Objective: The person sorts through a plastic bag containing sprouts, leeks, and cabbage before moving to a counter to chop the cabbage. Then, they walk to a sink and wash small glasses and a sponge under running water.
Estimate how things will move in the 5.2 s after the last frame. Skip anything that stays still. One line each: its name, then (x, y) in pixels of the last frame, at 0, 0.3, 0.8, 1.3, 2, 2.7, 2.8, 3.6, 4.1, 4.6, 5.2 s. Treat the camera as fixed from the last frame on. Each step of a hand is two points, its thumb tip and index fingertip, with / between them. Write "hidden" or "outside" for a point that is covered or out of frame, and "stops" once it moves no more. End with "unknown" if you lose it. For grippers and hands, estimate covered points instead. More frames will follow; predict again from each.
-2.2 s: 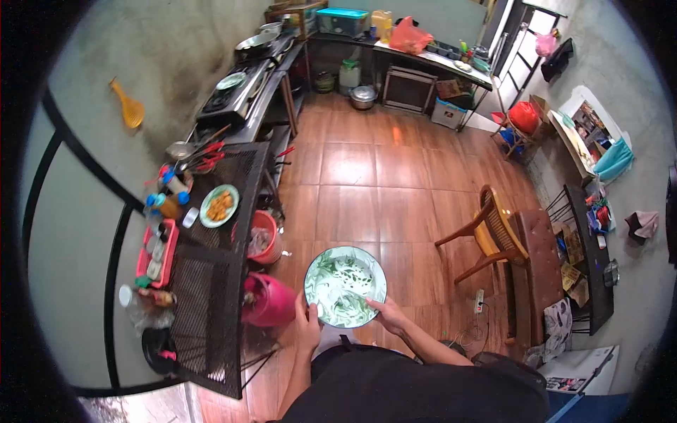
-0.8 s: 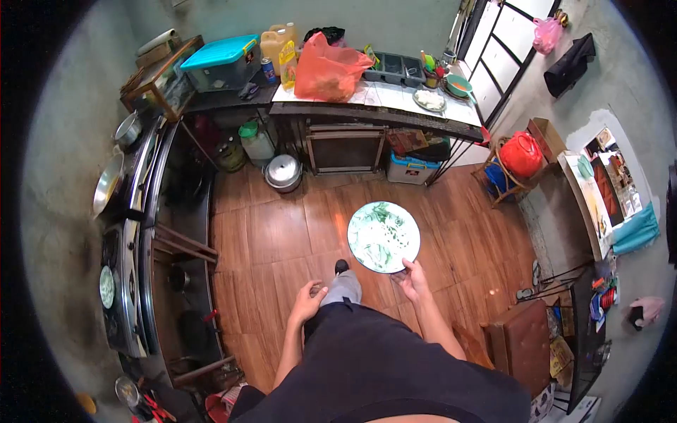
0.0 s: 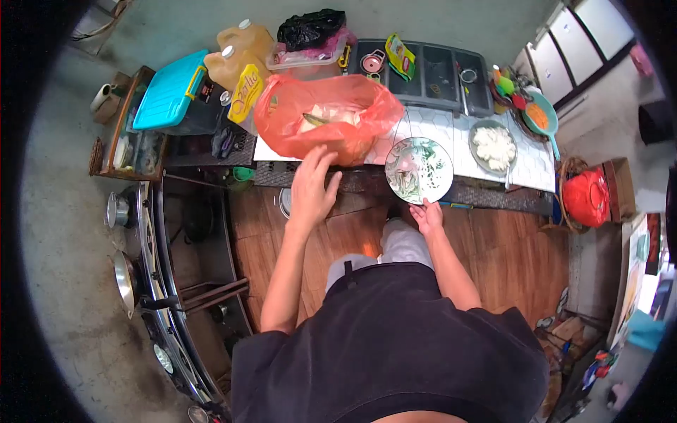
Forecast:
green-patterned white plate: (419, 170) (416, 153) (406, 123) stops
red translucent plastic bag: (326, 118) (331, 115) (322, 114) (326, 122) (320, 96) (322, 67) (322, 67) (322, 67) (322, 67) (340, 107) (337, 133)
pale cabbage wedge: (336, 116) (336, 116) hidden hidden (369, 107) (384, 119) (383, 119) (368, 104) (375, 106) (431, 120) (406, 135)
left hand: (338, 177)/(333, 157) (334, 151)/(336, 139) (355, 169)/(351, 160) (341, 139)/(332, 130) (346, 112)/(334, 103) (348, 93)/(363, 111) (345, 93)/(361, 112) (363, 105)/(350, 79) (385, 110)/(354, 76) (363, 160)/(343, 116) (328, 168)/(324, 160)
right hand: (424, 200)/(424, 195) (424, 178)/(422, 179) (344, 111)/(346, 108) (375, 128)/(380, 130) (384, 97)/(377, 91) (399, 105)/(392, 110) (398, 107)/(391, 110) (393, 89)/(381, 87) (401, 99)/(377, 94) (443, 119)/(428, 118) (407, 133)/(415, 127)

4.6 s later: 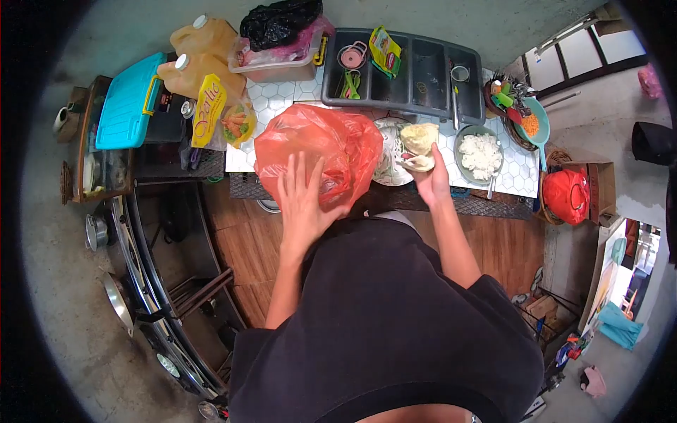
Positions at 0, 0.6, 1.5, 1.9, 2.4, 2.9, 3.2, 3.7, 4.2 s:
red translucent plastic bag: (318, 157) (315, 156) (289, 159) (300, 160) (308, 157) (301, 153) stops
pale cabbage wedge: (419, 145) (388, 144) (382, 153) stops
bunch of leeks with roots: hidden hidden (287, 158) (336, 155) (351, 160) (256, 116) (214, 111) (178, 114) (211, 95)
single leek with bent leaf: hidden hidden hidden hidden hidden (302, 157) (286, 141) (308, 150) (391, 125)
left hand: (345, 203)/(322, 157) (306, 195)/(302, 185) (223, 166)/(230, 164) (234, 154)/(238, 150) (251, 158)/(250, 146) (248, 149)/(237, 139) (237, 140)/(231, 136) (218, 133)/(219, 126) (242, 118)/(246, 113)
right hand: (432, 145)/(415, 138) (389, 142)/(398, 133) (312, 173)/(315, 158) (399, 171)/(397, 154) (400, 172)/(399, 155) (299, 99)/(295, 93) (289, 149)/(297, 142) (323, 154)/(317, 148) (399, 124)/(374, 117)

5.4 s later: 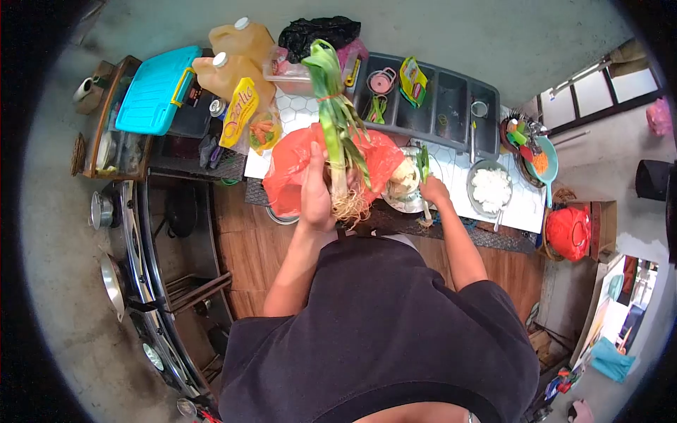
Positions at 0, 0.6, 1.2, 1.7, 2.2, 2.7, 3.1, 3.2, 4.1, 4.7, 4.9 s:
bunch of leeks with roots: (337, 127) (349, 125) (354, 120) (373, 124) (369, 138) (360, 169) (324, 166) (310, 156) (344, 130) (324, 126) (330, 127)
single leek with bent leaf: (424, 182) (426, 187) (427, 186) (422, 202) stops
loose leek stalks: hidden hidden hidden hidden hidden hidden hidden hidden (305, 116) (307, 126) (317, 135)
left hand: (312, 144)/(350, 157) (339, 150)/(359, 155) (352, 162)/(341, 159) (357, 172)/(348, 160) (353, 183)/(355, 172) (329, 199)/(326, 192) (308, 200)/(303, 196) (294, 190)/(290, 187) (314, 155)/(315, 155) (329, 157)/(330, 154) (333, 163)/(329, 161)
right hand: (420, 183)/(427, 183) (427, 184)/(433, 190) (422, 186)/(435, 189) (420, 144)/(422, 140) (390, 137)/(391, 135) (413, 131)/(415, 131) (420, 107)/(415, 113) (402, 120)/(402, 125) (336, 163)/(334, 162) (345, 151)/(352, 146) (348, 133)/(360, 134)

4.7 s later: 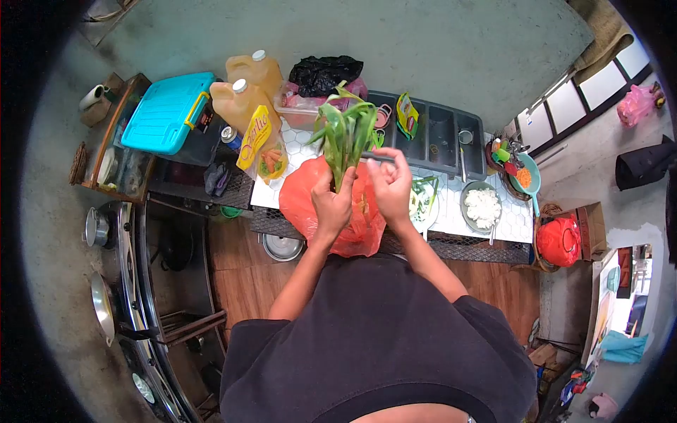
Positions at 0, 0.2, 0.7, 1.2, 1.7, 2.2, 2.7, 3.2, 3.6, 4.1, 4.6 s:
bunch of leeks with roots: (347, 143) (353, 143) (369, 144) (375, 160) (365, 166) (378, 178) (391, 177) (399, 184) (441, 186) (434, 198) (420, 208)
loose leek stalks: (332, 143) (341, 150) (307, 165) (329, 174) (327, 179) (304, 185) (292, 179) (296, 184) (277, 179) (309, 184) (351, 197)
left hand: (352, 169)/(351, 168) (356, 174)/(351, 174) (330, 173)/(336, 179) (357, 177)/(354, 171) (348, 174)/(350, 176) (316, 170)/(319, 174) (290, 162)/(297, 163) (293, 168)/(300, 167) (270, 165)/(277, 162) (306, 164)/(315, 165) (365, 187)/(370, 185)
right hand: (367, 163)/(373, 159) (370, 147)/(379, 149) (372, 155)/(370, 159) (377, 161)/(364, 159) (361, 172)/(356, 165) (383, 173)/(380, 172) (408, 172)/(405, 177) (421, 179)/(420, 188) (469, 191)/(461, 197) (444, 178)/(446, 182) (418, 190)/(424, 189)

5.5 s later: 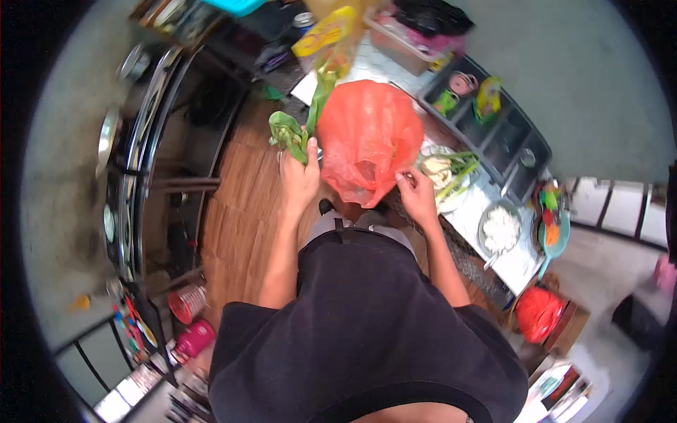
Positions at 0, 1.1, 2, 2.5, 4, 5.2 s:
loose leek stalks: (297, 135) (209, 341) (193, 320) hidden hidden hidden
left hand: (314, 141)/(312, 136) (203, 336)/(210, 335) (183, 319)/(187, 316) (195, 319)/(197, 316) (292, 279)/(294, 274) (346, 87)/(339, 92)
right hand: (401, 175)/(402, 176) (202, 318)/(201, 319) (175, 308)/(175, 307) (180, 322)/(180, 320) (303, 283)/(305, 282) (383, 152)/(385, 143)

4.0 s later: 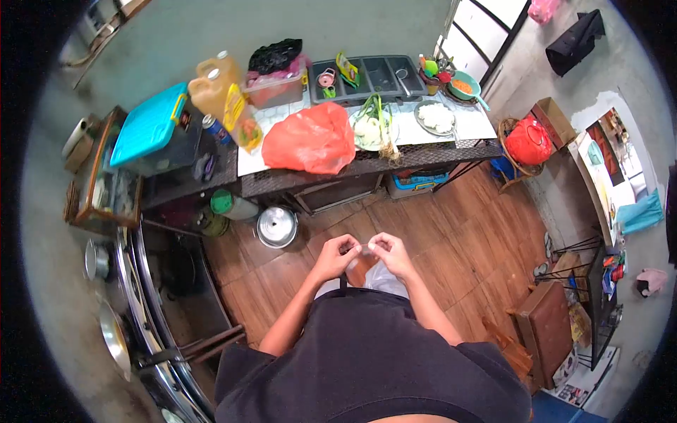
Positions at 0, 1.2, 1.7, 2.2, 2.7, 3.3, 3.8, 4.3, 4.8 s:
red translucent plastic bag: (310, 140) (313, 132) (310, 119) (308, 124) stops
small green napa cabbage: hidden (321, 105) (311, 122) (316, 129) (303, 94) (283, 117) (285, 106) stops
left hand: (359, 248)/(357, 246) (276, 98)/(274, 103) (274, 107)/(271, 98) (271, 107)/(270, 97) (264, 107)/(264, 96) (261, 116)/(261, 105) (268, 106)/(266, 97) (261, 107)/(260, 97) (262, 116)/(262, 105)
right hand: (370, 244)/(370, 245) (325, 118)/(321, 116) (316, 120)/(319, 104) (312, 138)/(324, 136) (312, 114)/(315, 106) (304, 147)/(299, 136) (306, 126)/(305, 126) (311, 129)/(307, 127) (303, 121)/(302, 119)

